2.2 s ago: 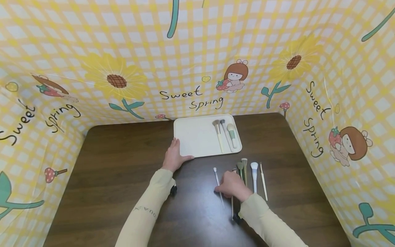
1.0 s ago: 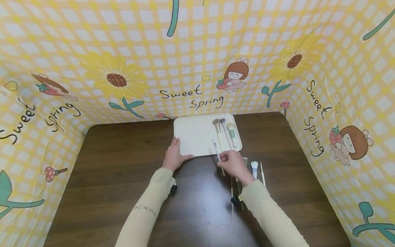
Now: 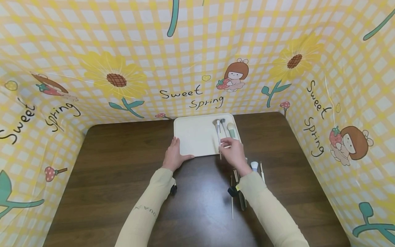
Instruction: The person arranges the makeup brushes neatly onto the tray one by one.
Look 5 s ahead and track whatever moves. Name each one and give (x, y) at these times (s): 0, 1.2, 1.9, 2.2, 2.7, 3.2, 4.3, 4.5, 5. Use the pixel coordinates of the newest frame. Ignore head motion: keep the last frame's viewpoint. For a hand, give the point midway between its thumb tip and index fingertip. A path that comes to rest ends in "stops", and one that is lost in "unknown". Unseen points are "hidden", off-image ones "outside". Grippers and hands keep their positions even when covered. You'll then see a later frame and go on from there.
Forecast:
slim white makeup brush: (219, 142) (218, 125) (212, 134) (213, 135) (213, 135) (213, 134) (214, 138) stops
right hand: (214, 144) (211, 133) (208, 137) (209, 141) (210, 142) (209, 135) (212, 114) (213, 114) (216, 121)

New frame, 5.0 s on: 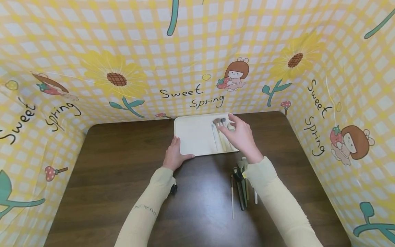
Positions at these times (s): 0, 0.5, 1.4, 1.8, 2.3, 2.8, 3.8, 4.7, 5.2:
thin beige brush with dark tip: (233, 196) (233, 196) (233, 196) (232, 196) (233, 196) (233, 195) (231, 187) (226, 167) (220, 156)
right hand: (216, 120) (218, 134) (225, 177) (226, 185) (226, 188) (224, 187) (222, 178) (216, 161) (211, 148)

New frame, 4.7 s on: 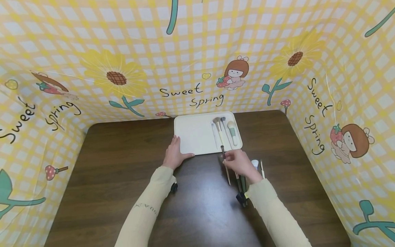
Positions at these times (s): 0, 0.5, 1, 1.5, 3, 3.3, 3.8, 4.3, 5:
thin beige brush with dark tip: (226, 166) (220, 155) (217, 147) (213, 140) (210, 135) stops
right hand: (216, 160) (211, 147) (209, 141) (207, 137) (205, 136) (205, 137) (206, 136) (208, 123) (217, 119)

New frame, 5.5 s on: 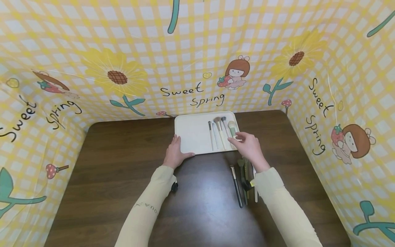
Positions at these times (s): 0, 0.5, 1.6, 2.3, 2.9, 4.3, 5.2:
black-handled makeup brush: (237, 187) (237, 187) (232, 187) (231, 187) (230, 185) (221, 149) (212, 136)
right hand: (225, 135) (227, 152) (226, 182) (224, 185) (222, 182) (215, 149) (206, 142)

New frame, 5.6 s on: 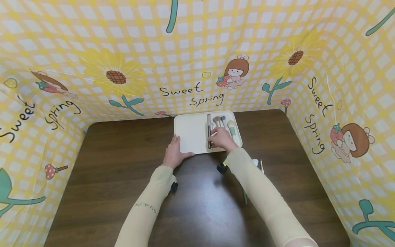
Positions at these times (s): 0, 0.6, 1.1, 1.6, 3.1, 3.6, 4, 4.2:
dark green makeup brush: (245, 195) (245, 195) (245, 195) (245, 195) (245, 195) (245, 195) (245, 195) (242, 182)
right hand: (202, 137) (202, 139) (202, 140) (201, 140) (227, 128) (234, 144) (233, 163) (234, 173)

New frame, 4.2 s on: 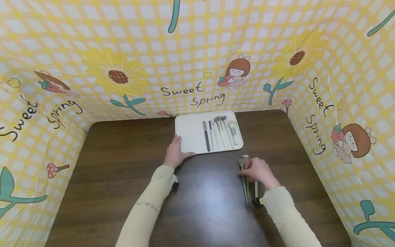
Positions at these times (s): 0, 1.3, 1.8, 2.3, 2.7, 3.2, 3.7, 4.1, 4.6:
dark green makeup brush: (244, 181) (237, 182) (235, 173) (233, 165) (232, 161) (229, 156) (221, 151) (214, 147) (207, 138)
right hand: (235, 173) (229, 179) (229, 172) (227, 166) (225, 163) (222, 161) (214, 157) (207, 153) (201, 144)

